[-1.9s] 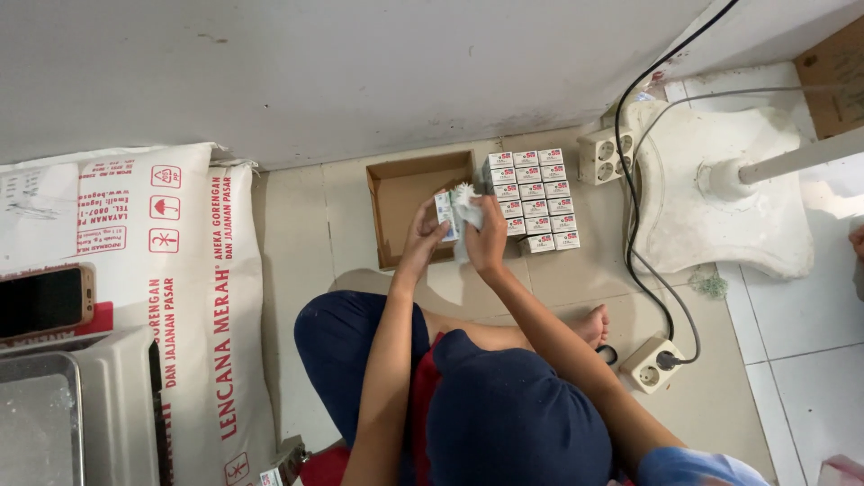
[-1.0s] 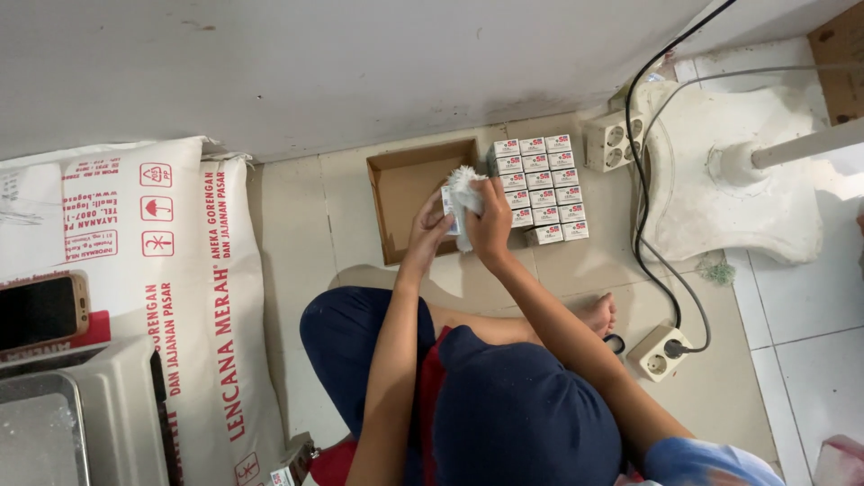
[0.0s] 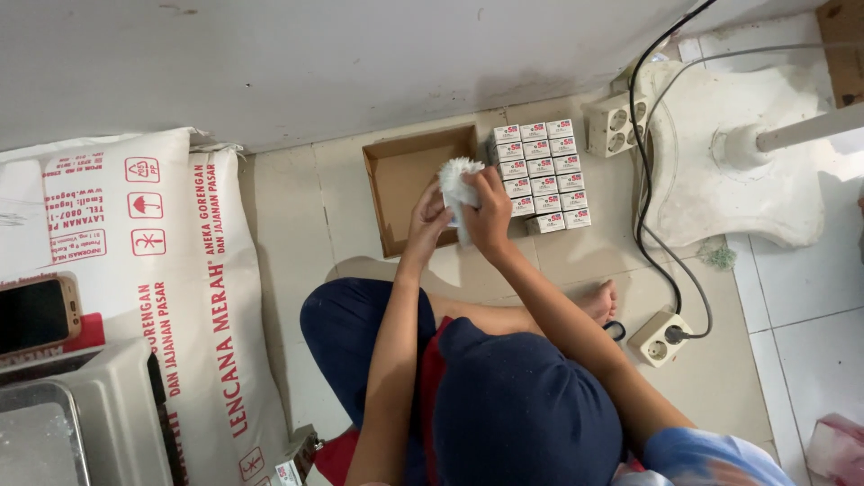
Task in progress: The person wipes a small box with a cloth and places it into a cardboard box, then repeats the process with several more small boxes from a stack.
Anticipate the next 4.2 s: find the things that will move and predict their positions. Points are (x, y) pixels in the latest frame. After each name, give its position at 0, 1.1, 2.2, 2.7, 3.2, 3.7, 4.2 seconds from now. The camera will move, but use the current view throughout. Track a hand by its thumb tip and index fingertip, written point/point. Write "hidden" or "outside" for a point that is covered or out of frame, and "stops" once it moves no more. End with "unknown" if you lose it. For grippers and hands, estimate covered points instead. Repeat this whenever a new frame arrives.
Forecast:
white fluffy cloth: (459, 189) (466, 188) (470, 188) (452, 196) (458, 209) (468, 190) (463, 190)
right hand: (472, 196)/(464, 184) (471, 196)/(470, 178) (470, 197)/(477, 178) (458, 205)/(456, 198) (460, 212)/(461, 205) (467, 200)/(475, 184) (467, 203)/(469, 187)

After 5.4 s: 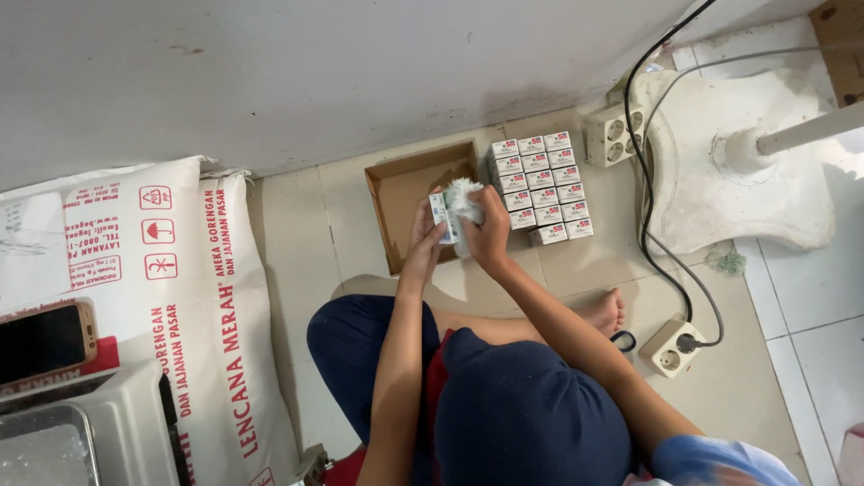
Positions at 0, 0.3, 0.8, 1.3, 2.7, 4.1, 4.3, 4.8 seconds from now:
white fluffy cloth: (464, 205) (458, 203) (456, 208) (447, 213) (457, 209) (431, 232) (451, 208) (435, 234)
right hand: (467, 215)/(471, 201) (467, 208)/(468, 202) (461, 217)/(459, 207) (455, 227)/(447, 213) (459, 221)/(457, 205) (443, 235)/(431, 225) (456, 223)/(453, 206) (448, 235)/(437, 226)

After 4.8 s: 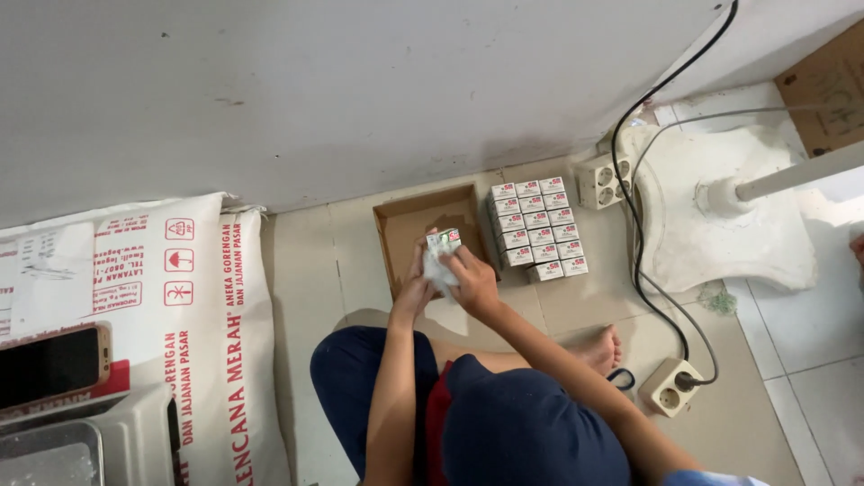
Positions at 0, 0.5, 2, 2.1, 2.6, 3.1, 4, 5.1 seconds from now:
small white and green carton: (444, 250) (440, 260) (441, 249) (445, 246) (435, 246) (415, 243) (427, 284) (436, 291)
white fluffy cloth: (439, 267) (457, 244) (451, 255) (441, 258) (477, 234) (750, 249) (426, 277) (437, 288)
left hand: (444, 270)/(431, 229) (444, 264)/(433, 233) (445, 263)/(435, 230) (445, 264)/(434, 230) (432, 251)/(423, 224) (399, 240)/(408, 218) (420, 263)/(427, 252) (427, 273)/(432, 262)
right hand: (450, 269)/(440, 260) (459, 256)/(459, 240) (456, 263)/(451, 254) (452, 261)/(445, 253) (487, 246)/(484, 236) (744, 283)/(796, 286) (441, 286)/(434, 269) (440, 293)/(435, 285)

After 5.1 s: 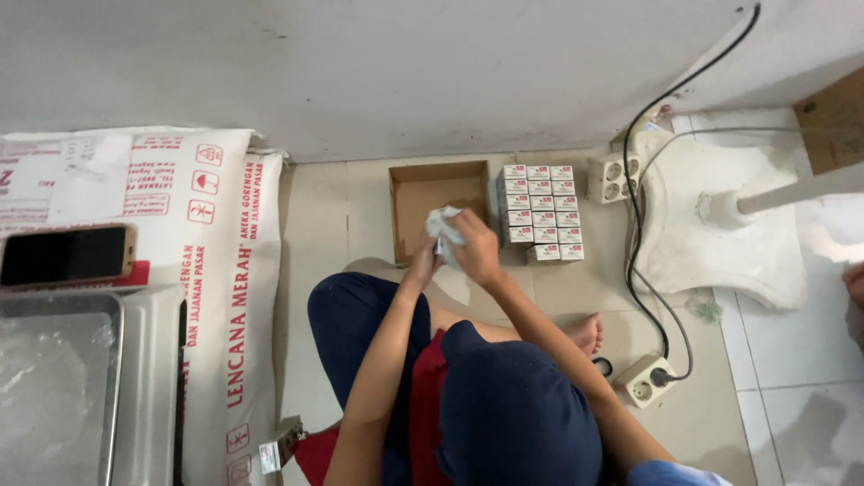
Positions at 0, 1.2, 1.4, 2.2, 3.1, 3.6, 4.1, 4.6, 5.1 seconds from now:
small white and green carton: (441, 242) (452, 160) (453, 174) (469, 170) (472, 199) (467, 191) (466, 216) (445, 209) (444, 208)
white fluffy cloth: (444, 227) (475, 161) (449, 203) (473, 207) (488, 188) (468, 203) (474, 188) (454, 209) (440, 221)
left hand: (436, 222)/(442, 215) (442, 145)/(452, 120) (431, 168)/(440, 148) (449, 165)/(462, 140) (471, 192)/(475, 168) (457, 190)/(462, 164) (465, 203)/(468, 182) (446, 202)/(446, 180) (436, 206)/(440, 186)
right hand: (446, 233)/(444, 223) (489, 156)/(485, 163) (461, 196)/(459, 200) (479, 205)/(479, 215) (502, 184)/(501, 193) (478, 205)/(477, 204) (479, 187)/(484, 185) (458, 213)/(457, 206) (446, 219)/(445, 214)

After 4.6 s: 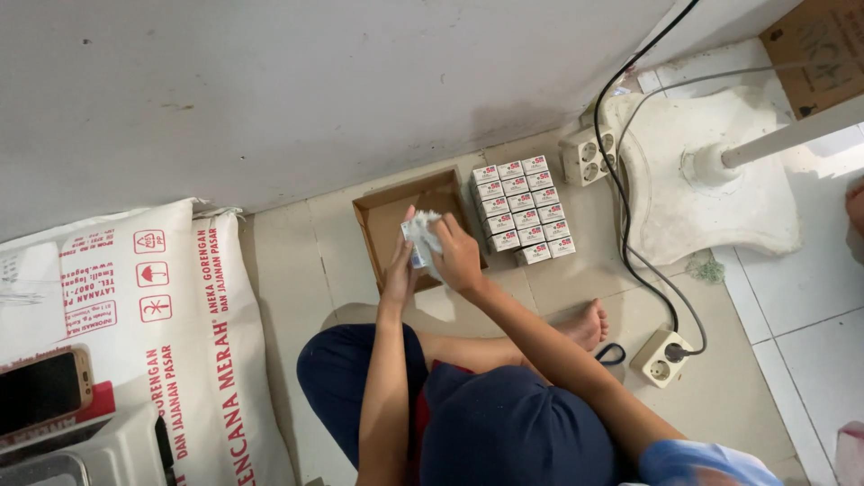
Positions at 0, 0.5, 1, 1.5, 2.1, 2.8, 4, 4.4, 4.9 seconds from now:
white fluffy cloth: (427, 235) (414, 251) (418, 237) (428, 232) (420, 241) (413, 248) (428, 232) (423, 234) (409, 261)
left hand: (415, 235)/(411, 208) (407, 238)/(407, 212) (428, 249)/(424, 232) (415, 243)/(412, 223) (418, 254)/(417, 234) (419, 250)/(417, 236) (417, 252)/(410, 228) (411, 248)/(404, 222) (417, 251)/(400, 216)
right hand: (431, 238)/(429, 232) (421, 247)/(418, 243) (417, 239)/(420, 233) (434, 239)/(433, 229) (425, 246)/(425, 234) (413, 250)/(413, 242) (433, 235)/(432, 227) (429, 239)/(429, 233) (414, 259)/(411, 254)

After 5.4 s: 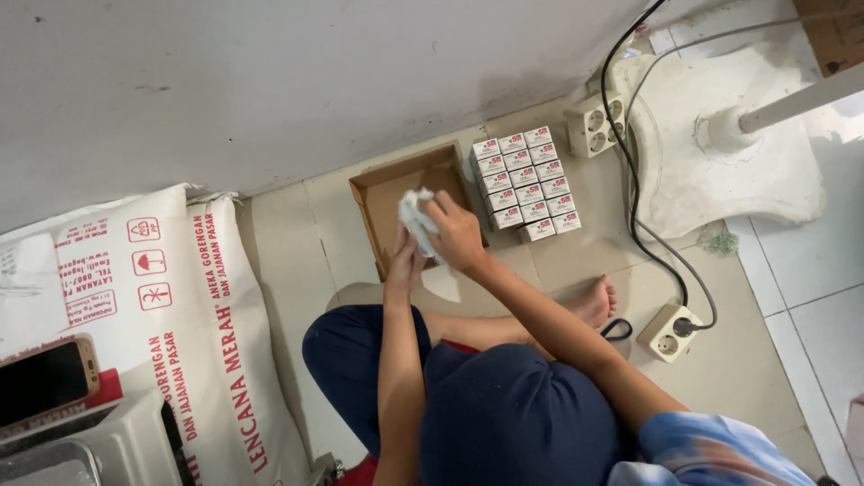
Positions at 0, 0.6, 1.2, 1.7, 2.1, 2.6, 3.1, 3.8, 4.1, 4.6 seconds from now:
small white and green carton: (410, 217) (404, 217) (417, 235) (415, 231) (414, 227) (419, 233) (412, 223) (410, 222) (409, 223) (400, 212)
white fluffy cloth: (419, 220) (398, 226) (412, 212) (417, 213) (421, 216) (420, 219) (428, 215) (431, 213) (429, 213) (412, 232)
left hand: (415, 229)/(406, 205) (398, 227)/(405, 213) (408, 224)/(409, 203) (409, 223)/(413, 204) (408, 216)/(409, 195) (407, 218)/(411, 197) (409, 220)/(407, 191) (412, 226)/(400, 193) (407, 230)/(398, 196) (403, 229)/(384, 200)
right hand: (424, 217)/(420, 210) (404, 226)/(394, 218) (419, 212)/(414, 205) (421, 214)/(416, 206) (427, 218)/(423, 213) (427, 222)/(421, 214) (434, 214)/(429, 210) (439, 218)/(432, 207) (436, 215)/(429, 207) (419, 232)/(415, 229)

